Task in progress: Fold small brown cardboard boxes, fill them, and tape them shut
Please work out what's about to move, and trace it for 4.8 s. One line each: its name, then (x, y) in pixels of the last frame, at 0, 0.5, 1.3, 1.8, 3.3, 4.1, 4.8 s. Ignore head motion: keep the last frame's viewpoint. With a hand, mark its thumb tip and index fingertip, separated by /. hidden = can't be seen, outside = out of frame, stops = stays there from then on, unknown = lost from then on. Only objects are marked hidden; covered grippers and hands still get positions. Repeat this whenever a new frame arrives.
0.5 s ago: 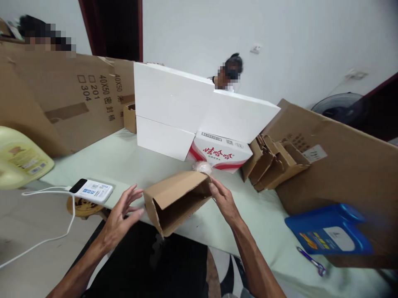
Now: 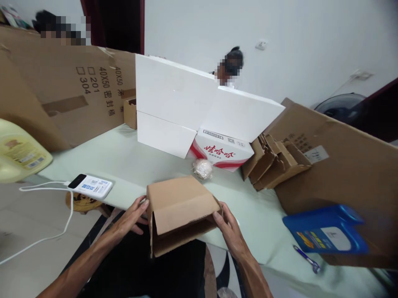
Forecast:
small brown cardboard box: (183, 214) (184, 196) (181, 201) (174, 200) (176, 201) (178, 197) (174, 200)
white utility knife: (229, 211) (229, 211) (229, 211) (229, 211) (194, 198) (225, 212) (238, 221)
left hand: (148, 197)/(145, 195) (156, 209)/(153, 166) (155, 213)/(163, 187) (150, 214)/(166, 193) (148, 218)/(160, 188) (147, 215)/(162, 190) (148, 220)/(165, 193)
right hand: (213, 209)/(210, 201) (204, 219)/(207, 206) (202, 213)/(199, 204) (191, 211)/(186, 204) (200, 197)/(206, 203) (231, 210)/(229, 209) (178, 208)/(183, 203)

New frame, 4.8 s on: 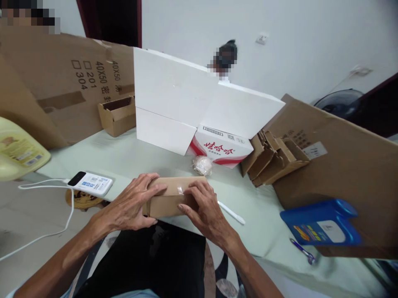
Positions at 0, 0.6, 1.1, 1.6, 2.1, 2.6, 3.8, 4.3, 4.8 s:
small brown cardboard box: (175, 196) (178, 198) (176, 191) (175, 199) (173, 203) (176, 204) (168, 223) (174, 207) (176, 201)
strip of clear tape: (180, 191) (181, 197) (195, 204) (205, 193) (212, 180) hidden hidden hidden hidden
left hand: (150, 216)/(166, 189) (169, 206)/(177, 195) (171, 194)/(175, 184) (165, 189)/(167, 182) (166, 193)/(166, 186) (167, 195)/(169, 188) (136, 220)/(160, 202) (155, 185)/(156, 189) (148, 193)/(154, 191)
right hand: (179, 204)/(184, 199) (185, 198)/(182, 203) (195, 202)/(192, 207) (207, 194)/(204, 200) (214, 177)/(210, 183) (207, 162)/(210, 168) (212, 157)/(214, 163) (209, 202)/(206, 185) (198, 202)/(199, 185)

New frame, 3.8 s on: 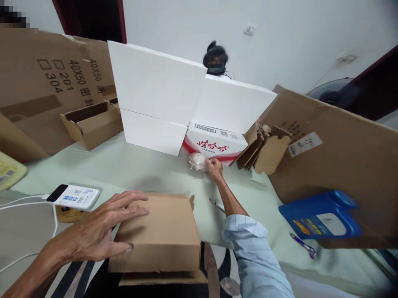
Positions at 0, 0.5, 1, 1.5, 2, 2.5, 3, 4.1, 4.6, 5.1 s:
small brown cardboard box: (159, 236) (161, 222) (163, 217) (162, 217) (163, 217) (167, 217) (167, 218) (169, 211) (184, 206) (233, 162)
left hand: (122, 235)/(148, 213) (141, 194)/(143, 198) (134, 204)/(140, 201) (136, 185)/(142, 186) (132, 212)/(153, 197) (133, 222)/(150, 204) (133, 223)/(151, 204) (130, 197)/(120, 197) (138, 172)/(123, 153) (149, 203)/(148, 197)
right hand: (206, 156)/(208, 162) (201, 208)/(198, 188) (190, 208)/(191, 189) (185, 230)/(182, 205) (189, 225)/(187, 198) (204, 209)/(212, 190) (193, 220)/(207, 193) (209, 211)/(219, 194) (212, 226)/(211, 228) unknown

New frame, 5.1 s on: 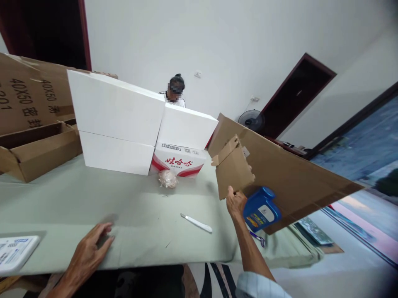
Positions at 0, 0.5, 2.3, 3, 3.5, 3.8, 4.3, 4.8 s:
small brown cardboard box: (192, 175) (208, 159) (205, 166) stops
small brown cardboard box: (37, 152) (37, 152) (28, 153) (129, 225) (125, 229) (136, 222) (135, 232) (133, 235)
left hand: (113, 233)/(112, 226) (112, 237)/(116, 232) (31, 172)/(1, 155) (100, 274)/(90, 233) (95, 221)/(96, 207) (100, 251)/(100, 214) (95, 265)/(104, 228) (95, 267)/(106, 226)

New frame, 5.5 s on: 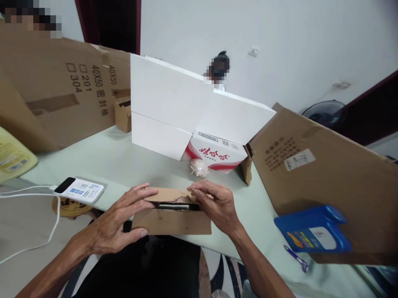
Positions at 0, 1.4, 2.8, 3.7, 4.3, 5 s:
left hand: (142, 224)/(153, 211) (139, 224)/(150, 211) (139, 224)/(150, 212) (141, 223)/(151, 211) (140, 225)/(151, 209) (136, 225)/(153, 192)
right hand: (192, 190)/(188, 193) (219, 161)/(216, 163) (197, 166)/(196, 164) (194, 173)/(199, 163) (195, 176)/(201, 162) (199, 171)/(205, 164)

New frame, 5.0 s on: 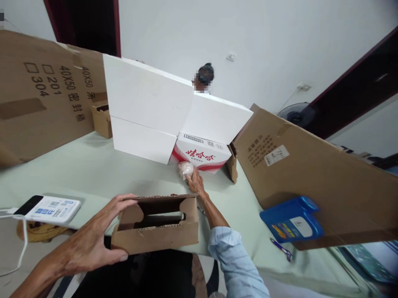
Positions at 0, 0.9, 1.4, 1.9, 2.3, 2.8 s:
small brown cardboard box: (157, 223) (155, 229) (155, 231) (158, 219) (160, 216) (165, 220)
left hand: (117, 242)/(135, 202) (114, 246)/(132, 209) (114, 246)/(133, 209) (128, 237)/(135, 196) (134, 234)/(146, 201) (120, 243)/(139, 208)
right hand: (187, 173)/(192, 165) (177, 170)/(182, 160) (174, 175)/(179, 162) (201, 177)/(195, 174) (166, 241)/(170, 212) (211, 226)/(203, 203)

